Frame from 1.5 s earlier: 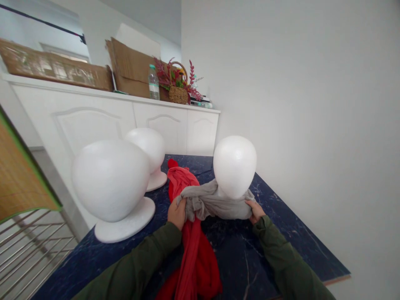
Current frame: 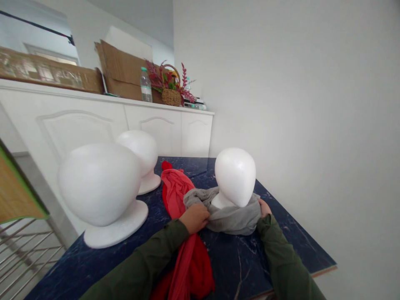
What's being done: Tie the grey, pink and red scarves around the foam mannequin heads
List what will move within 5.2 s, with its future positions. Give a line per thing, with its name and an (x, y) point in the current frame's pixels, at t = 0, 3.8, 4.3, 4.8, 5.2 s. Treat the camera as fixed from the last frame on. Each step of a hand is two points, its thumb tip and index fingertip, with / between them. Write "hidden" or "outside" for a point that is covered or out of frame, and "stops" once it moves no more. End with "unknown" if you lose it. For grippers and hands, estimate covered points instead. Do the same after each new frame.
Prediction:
white foam mannequin head: (235, 179) (51, 242) stops
grey scarf: (225, 216) (188, 213) stops
right hand: (254, 200)/(251, 201) (208, 218)/(210, 221) (205, 227)/(207, 228) (221, 204)/(216, 211) (218, 206)/(215, 212)

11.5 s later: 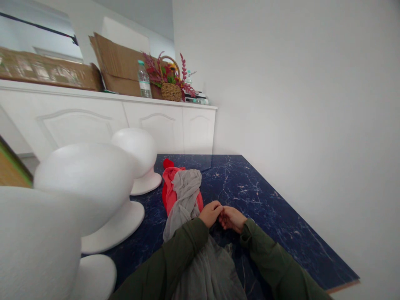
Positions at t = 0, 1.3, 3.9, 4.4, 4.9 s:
white foam mannequin head: (39, 247) (39, 247) (228, 178) (227, 178) (223, 178)
grey scarf: (186, 215) (186, 215) (196, 239) (193, 238) (187, 243)
left hand: (221, 207)/(221, 213) (239, 226)/(238, 226) (203, 194)/(199, 186) (182, 176)/(185, 177) (189, 170)/(192, 172)
right hand: (220, 210)/(219, 214) (218, 211)/(219, 212) (227, 209)/(229, 192) (227, 217)/(235, 210) (185, 222)/(183, 220)

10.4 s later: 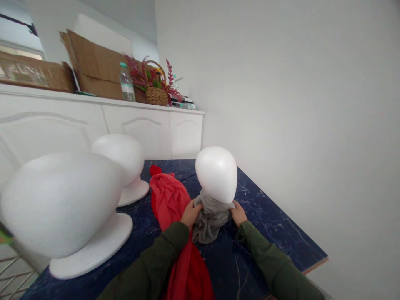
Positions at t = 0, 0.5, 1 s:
white foam mannequin head: (216, 178) (234, 160) (239, 158)
grey scarf: (211, 217) (218, 207) (226, 195)
right hand: (229, 206)/(228, 199) (236, 186)/(231, 185) (238, 179)/(242, 177)

